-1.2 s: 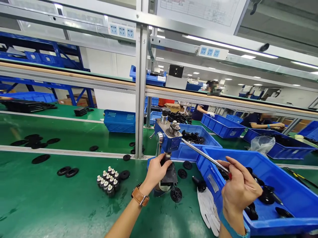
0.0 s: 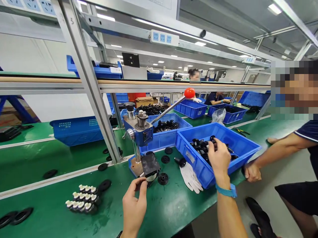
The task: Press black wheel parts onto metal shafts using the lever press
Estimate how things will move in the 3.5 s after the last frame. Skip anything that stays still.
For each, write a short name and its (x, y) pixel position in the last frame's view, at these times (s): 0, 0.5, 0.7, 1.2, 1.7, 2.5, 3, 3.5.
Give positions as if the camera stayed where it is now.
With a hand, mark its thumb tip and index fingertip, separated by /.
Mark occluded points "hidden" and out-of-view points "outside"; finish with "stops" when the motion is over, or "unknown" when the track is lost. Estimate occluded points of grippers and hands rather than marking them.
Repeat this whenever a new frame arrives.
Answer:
press lever with red knob: (171, 107) (171, 107) (171, 107) (171, 107) (176, 123) (176, 138) (173, 107) (173, 107)
black wheel part with white tip: (180, 162) (177, 155) (171, 156) (144, 162) (143, 156) (143, 155) (172, 165) (204, 147)
left hand: (146, 180)/(146, 181) (146, 188)/(148, 187) (156, 169)/(156, 160) (148, 160)/(148, 150) (147, 155)/(147, 149) (147, 155)/(147, 149) (173, 168)/(173, 158) (138, 187)/(140, 182)
right hand: (210, 142)/(212, 139) (176, 154)/(176, 153) (168, 154)/(167, 148) (147, 153)/(147, 148) (194, 110)/(193, 113) (195, 137)/(193, 134) (172, 160)/(169, 158) (202, 145)/(206, 140)

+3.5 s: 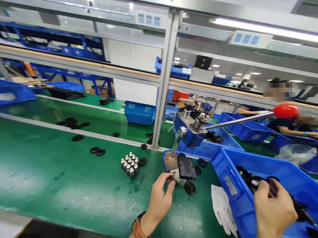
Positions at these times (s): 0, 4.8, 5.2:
right hand: (263, 181)/(269, 177) (200, 131)/(203, 130) unknown

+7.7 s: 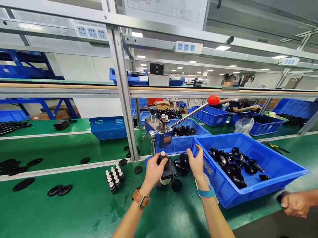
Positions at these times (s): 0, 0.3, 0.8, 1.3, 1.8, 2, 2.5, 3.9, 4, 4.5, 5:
press lever with red knob: (193, 113) (193, 113) (193, 113) (193, 114) (197, 144) (197, 144) (192, 119) (190, 111) stops
black wheel part with white tip: (162, 159) (162, 160) (161, 155) (162, 156) (162, 157) (161, 156) (219, 169) hidden hidden hidden hidden
black wheel part with white tip: hidden hidden hidden hidden hidden hidden hidden (183, 164) (183, 164) (188, 171) (162, 154)
left hand: (167, 157)/(168, 155) (166, 159)/(167, 155) (164, 155)/(165, 151) (165, 156)/(166, 152) (164, 156)/(165, 151) (166, 152)/(166, 150) (222, 174)/(225, 171) (182, 167)/(181, 166) (182, 168)/(181, 167) (187, 175)/(185, 168) (165, 153)/(161, 155)
right hand: (188, 149)/(193, 145) (171, 179)/(172, 167) (162, 178)/(163, 167) (219, 83)/(210, 89) (218, 143)/(215, 138) (216, 146)/(213, 141) (214, 103)/(204, 102) (188, 163)/(184, 162) (187, 163)/(185, 162) (190, 163)/(189, 160) (221, 80)/(208, 85)

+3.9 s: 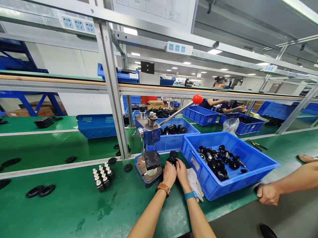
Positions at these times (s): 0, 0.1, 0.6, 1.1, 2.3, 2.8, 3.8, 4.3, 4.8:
press lever with red knob: (179, 111) (179, 111) (179, 111) (179, 112) (181, 124) (180, 123) (178, 112) stops
black wheel part with white tip: (172, 163) (173, 163) (176, 168) (151, 152) (170, 162) hidden hidden hidden hidden
black wheel part with white tip: hidden hidden hidden (171, 169) (171, 169) (171, 169) (177, 166) (176, 162) (151, 153)
left hand: (172, 165)/(171, 165) (172, 166)/(171, 165) (175, 172)/(174, 166) (155, 151)/(151, 154) (172, 158)/(170, 160) (190, 156)/(187, 148) (179, 163)/(175, 165) (176, 164)/(174, 160) (155, 150)/(150, 154)
right hand: (177, 161)/(174, 160) (177, 161)/(175, 160) (179, 161)/(179, 158) (203, 82)/(193, 87) (202, 114)/(193, 111) (201, 112)/(193, 112) (180, 160)/(179, 161) (185, 159)/(184, 160) (198, 89)/(196, 85)

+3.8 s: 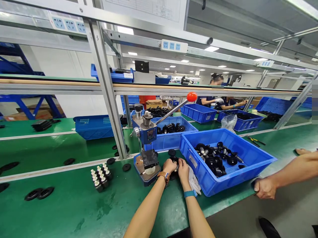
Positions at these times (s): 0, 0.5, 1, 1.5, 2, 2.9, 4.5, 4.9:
press lever with red knob: (173, 110) (173, 110) (175, 111) (183, 138) (184, 143) (176, 120) (184, 135) (184, 142)
black wheel part with white tip: (175, 164) (173, 160) (148, 152) (148, 150) (149, 154) (175, 158) hidden hidden
black wheel part with white tip: hidden hidden (178, 162) (178, 162) (178, 162) hidden (148, 151) (147, 151)
left hand: (177, 162)/(173, 163) (172, 163)/(171, 158) (152, 149)/(147, 153) (151, 150)/(146, 154) (151, 151)/(146, 156) (178, 155)/(176, 157) (152, 149)/(147, 152) (151, 149)/(145, 153)
right hand: (178, 158)/(177, 159) (183, 157)/(182, 158) (190, 87)/(189, 83) (196, 140)/(195, 136) (196, 139)/(195, 136) (194, 105)/(188, 111) (197, 131)/(193, 130) (197, 139)/(193, 140)

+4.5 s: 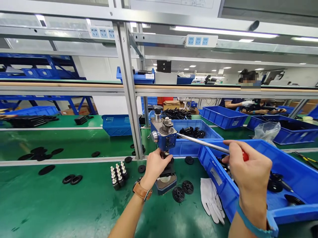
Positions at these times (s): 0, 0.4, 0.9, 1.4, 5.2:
press lever with red knob: (210, 145) (209, 154) (209, 157) (198, 122) (201, 114)
black wheel part with white tip: (164, 156) (164, 157) (165, 160) (214, 169) hidden
left hand: (169, 155)/(164, 158) (168, 155)/(161, 159) (168, 155)/(161, 159) (212, 164)/(210, 166) (192, 194)/(186, 178)
right hand: (231, 144)/(223, 141) (228, 155)/(222, 153) (228, 157)/(222, 156) (225, 99)/(222, 112) (203, 166)/(198, 167)

